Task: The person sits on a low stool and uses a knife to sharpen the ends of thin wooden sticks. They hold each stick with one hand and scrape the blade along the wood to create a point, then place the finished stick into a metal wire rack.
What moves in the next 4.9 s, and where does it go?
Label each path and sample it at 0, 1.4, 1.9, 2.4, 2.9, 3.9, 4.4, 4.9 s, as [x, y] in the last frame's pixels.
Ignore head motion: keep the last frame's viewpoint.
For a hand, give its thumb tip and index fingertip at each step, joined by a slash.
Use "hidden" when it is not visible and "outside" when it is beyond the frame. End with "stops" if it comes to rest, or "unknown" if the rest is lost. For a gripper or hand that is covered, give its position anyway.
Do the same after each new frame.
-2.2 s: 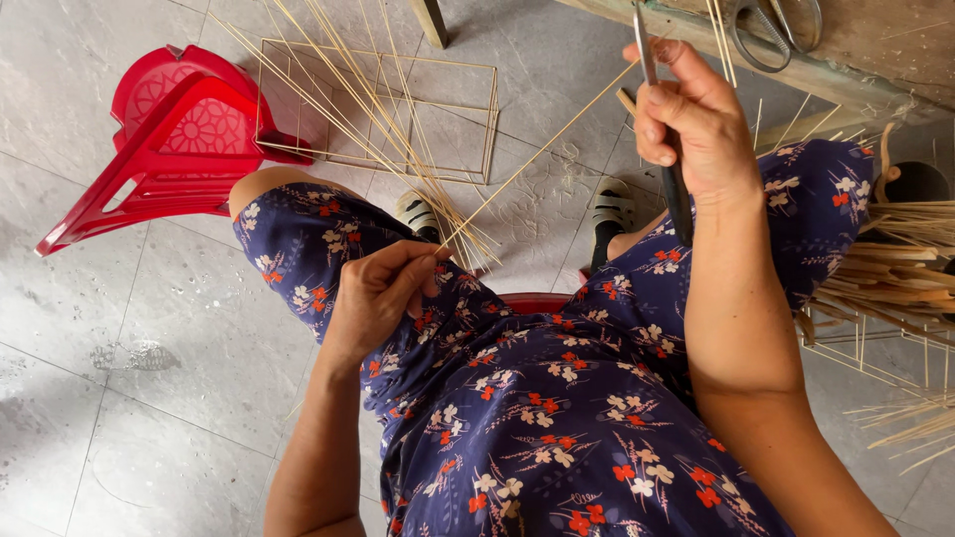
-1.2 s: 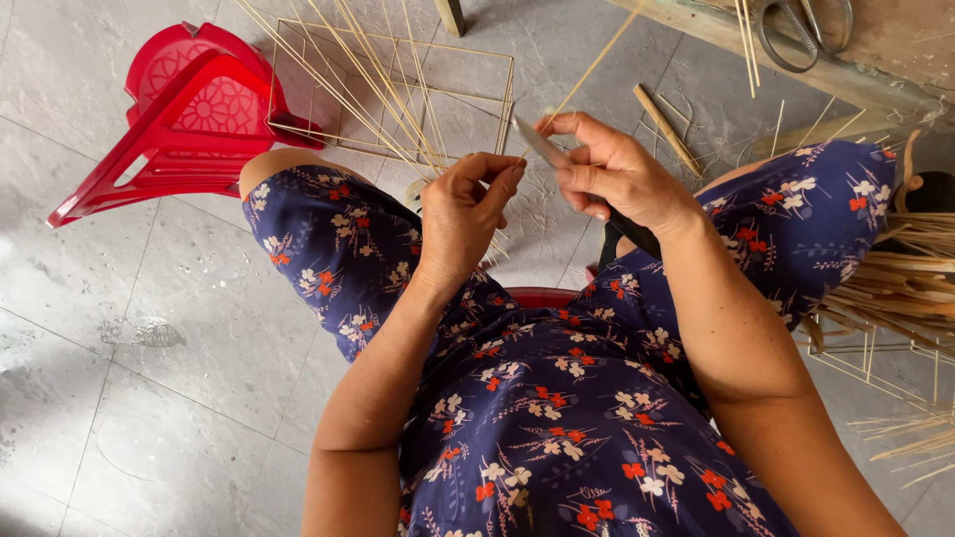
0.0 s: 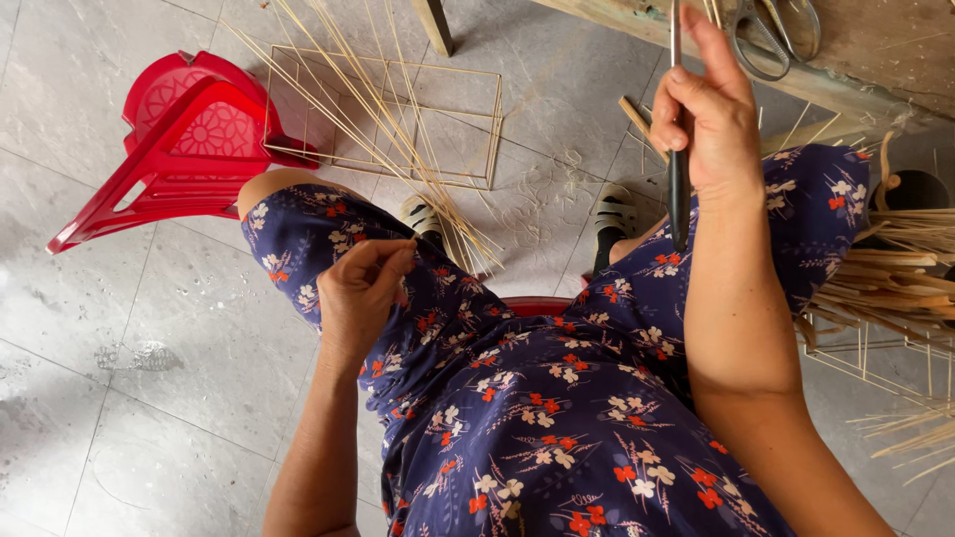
black-handled knife: [677, 127] [584, 191] [579, 174] [579, 189] [558, 197] [624, 153] [671, 127] [702, 112]
thin wooden stick: [522, 104] [523, 104] [543, 107] [526, 125] [533, 122] [553, 126] [543, 146] [531, 161]
left hand: [408, 250]/[410, 241] [483, 135]/[486, 121] [492, 203]/[489, 172] [480, 202]/[484, 193] [471, 211]/[472, 200] [422, 268]/[423, 254] [381, 295]/[382, 281] [361, 309]/[360, 295]
right hand: [667, 73]/[672, 15] [559, 157]/[535, 103] [557, 148]/[533, 104] [551, 165]/[524, 125] [528, 178]/[504, 150] [599, 120]/[580, 90] [657, 86]/[642, 51] [694, 67]/[685, 32]

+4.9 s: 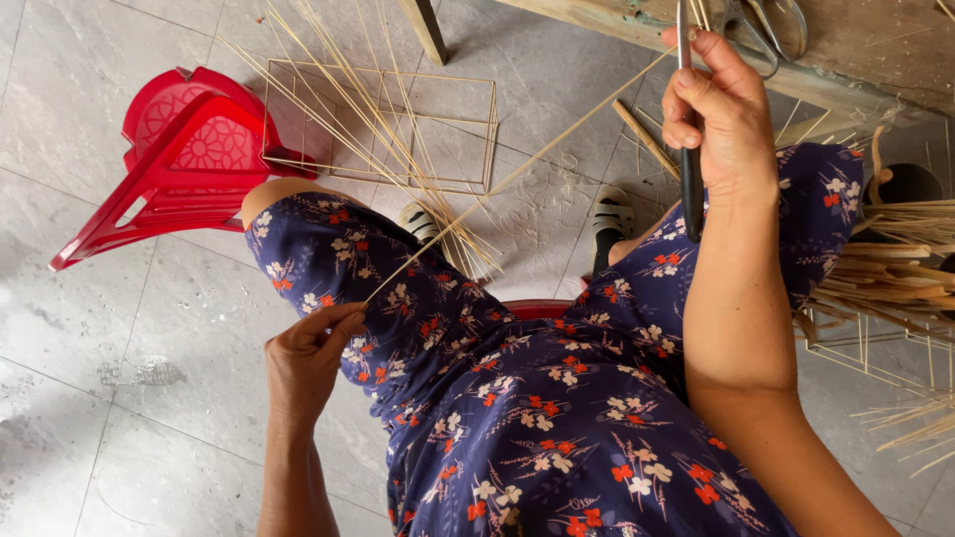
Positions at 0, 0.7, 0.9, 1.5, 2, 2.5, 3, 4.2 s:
black-handled knife: [688, 116] [643, 149] [578, 207] [559, 207] [590, 183] [617, 166] [645, 148] [706, 125]
thin wooden stick: [522, 169] [401, 239] [468, 190] [511, 171] [527, 163] [529, 169] [533, 172] [379, 261]
left hand: [358, 318]/[356, 304] [395, 266]/[404, 259] [451, 231]/[464, 228] [473, 237]/[481, 230] [448, 268]/[456, 258] [413, 303]/[421, 291] [381, 330]/[387, 315] [323, 344]/[327, 328]
right hand: [678, 74]/[668, 40] [627, 109]/[611, 68] [558, 192]/[521, 145] [531, 194]/[505, 168] [565, 161]/[541, 133] [596, 137]/[574, 105] [630, 109]/[611, 83] [701, 72]/[702, 26]

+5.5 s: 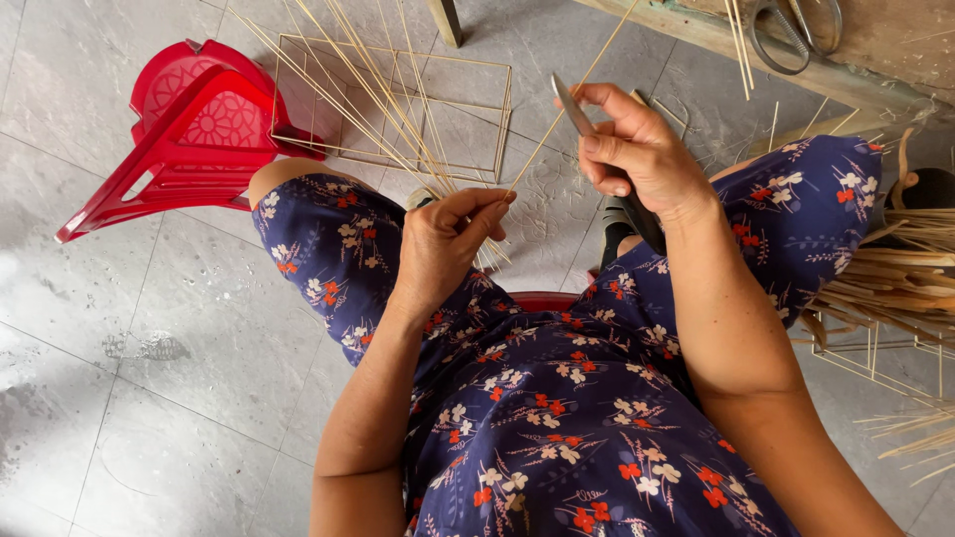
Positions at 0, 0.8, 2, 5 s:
black-handled knife: [609, 167] [691, 116] [634, 160] hidden
thin wooden stick: [567, 104] [482, 146] [408, 130] hidden
left hand: [502, 206]/[508, 195] [314, 292]/[326, 279] [436, 146]/[436, 148] [481, 131]/[479, 113]
right hand: [586, 136]/[564, 103] [693, 56]/[692, 27] [610, 110]/[601, 93] [654, 18]/[656, 13]

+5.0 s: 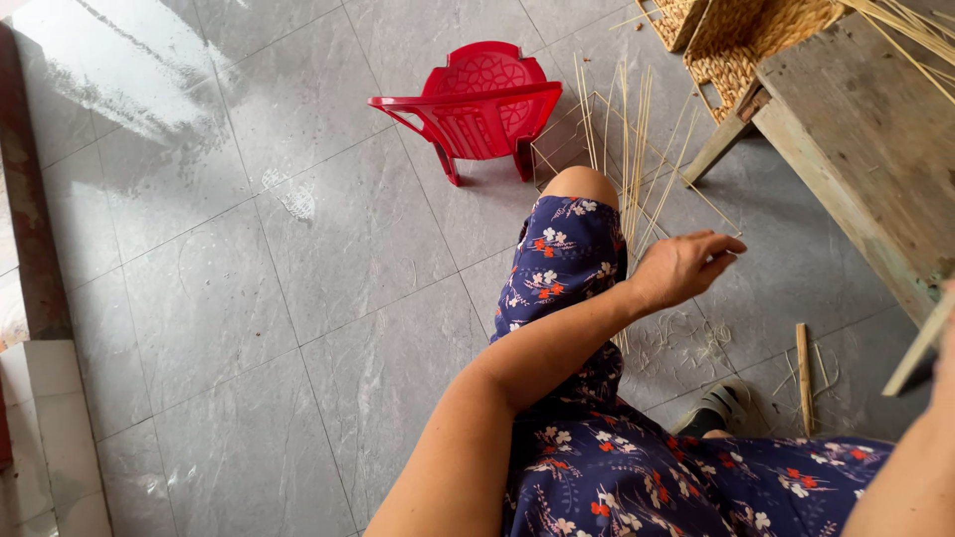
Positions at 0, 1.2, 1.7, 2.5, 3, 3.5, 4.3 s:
black-handled knife: hidden [851, 451] [952, 499] [936, 522] [922, 514] [928, 517] [921, 500]
thin wooden stick: [918, 346] outside [720, 375] [714, 377] [704, 372] [701, 369] [701, 364]
left hand: [734, 259]/[743, 246] outside [879, 407]/outside [873, 429]/outside [863, 415]/outside [863, 409]/outside [865, 392]/[954, 377]
right hand: [928, 291]/[930, 290] [910, 395]/[851, 366] outside outside outside outside outside

